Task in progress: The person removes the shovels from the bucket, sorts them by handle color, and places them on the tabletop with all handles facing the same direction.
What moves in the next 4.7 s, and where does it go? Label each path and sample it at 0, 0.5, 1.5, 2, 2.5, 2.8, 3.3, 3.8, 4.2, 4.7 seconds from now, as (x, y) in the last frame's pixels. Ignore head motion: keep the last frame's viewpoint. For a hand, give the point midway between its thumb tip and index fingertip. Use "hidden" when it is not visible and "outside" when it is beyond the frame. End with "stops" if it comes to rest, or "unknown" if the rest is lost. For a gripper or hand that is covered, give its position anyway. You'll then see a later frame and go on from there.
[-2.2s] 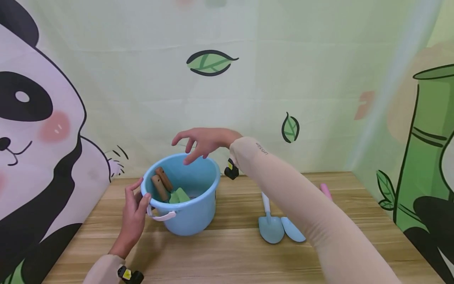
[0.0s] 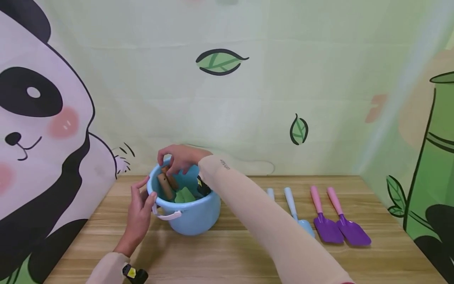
green shovel with dark wooden handle: (178, 189) (178, 188) (179, 187) (179, 187) (182, 184) (185, 182) (187, 180) (186, 175) (185, 165) (192, 147)
right hand: (165, 169) (166, 170) (168, 168) (168, 168) (171, 165) (173, 163) (176, 159) (177, 153) (180, 142) (191, 124)

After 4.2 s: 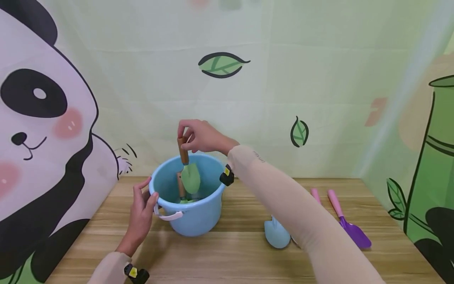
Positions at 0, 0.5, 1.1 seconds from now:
green shovel with dark wooden handle: (187, 166) (194, 148) (212, 132)
right hand: (182, 143) (193, 125) (212, 107)

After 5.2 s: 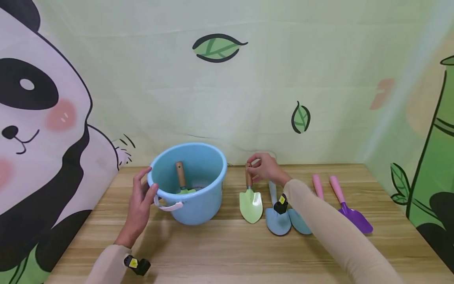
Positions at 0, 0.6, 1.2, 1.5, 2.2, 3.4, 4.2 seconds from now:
green shovel with dark wooden handle: (250, 192) (252, 199) (250, 204) stops
right hand: (243, 165) (243, 172) (243, 178) (243, 179) (243, 179) (245, 162) (234, 145)

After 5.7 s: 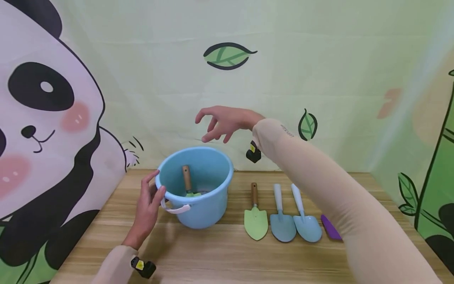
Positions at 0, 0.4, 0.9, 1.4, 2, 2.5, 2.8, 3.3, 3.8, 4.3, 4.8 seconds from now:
right hand: (200, 134) (189, 144) (180, 160) (181, 166) (183, 167) (182, 169) (183, 169) (181, 170) stops

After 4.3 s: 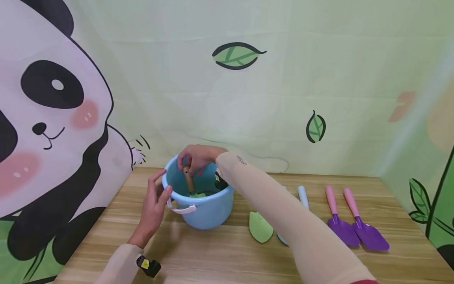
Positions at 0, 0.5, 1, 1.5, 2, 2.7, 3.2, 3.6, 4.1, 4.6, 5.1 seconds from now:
light blue plastic bucket: (200, 189) (200, 190) (200, 189) (201, 188) (202, 189) (202, 189) (194, 188) (187, 188) (184, 188) stops
green shovel with light wooden handle: (193, 192) (190, 191) (191, 179) (195, 170) (201, 165) (206, 162) (208, 152) (212, 142) (225, 131) (238, 135) (242, 146)
left hand: (171, 175) (171, 176) (170, 176) (171, 175) (171, 175) (171, 175) (164, 176) (158, 176) (155, 175) stops
right hand: (185, 171) (185, 168) (189, 156) (194, 148) (201, 143) (207, 139) (209, 131) (214, 119) (229, 108) (242, 112) (245, 122)

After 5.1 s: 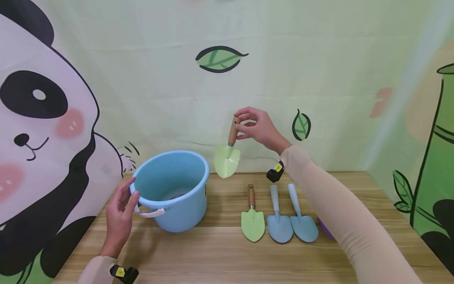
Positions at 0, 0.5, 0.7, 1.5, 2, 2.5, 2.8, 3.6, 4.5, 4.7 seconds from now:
green shovel with light wooden handle: (230, 147) (232, 159) (232, 162) (231, 177) (229, 190) (228, 200) (227, 204) (229, 209) stops
right hand: (232, 123) (232, 135) (232, 138) (231, 151) (228, 163) (227, 172) (226, 175) (227, 180) (227, 184) (226, 185)

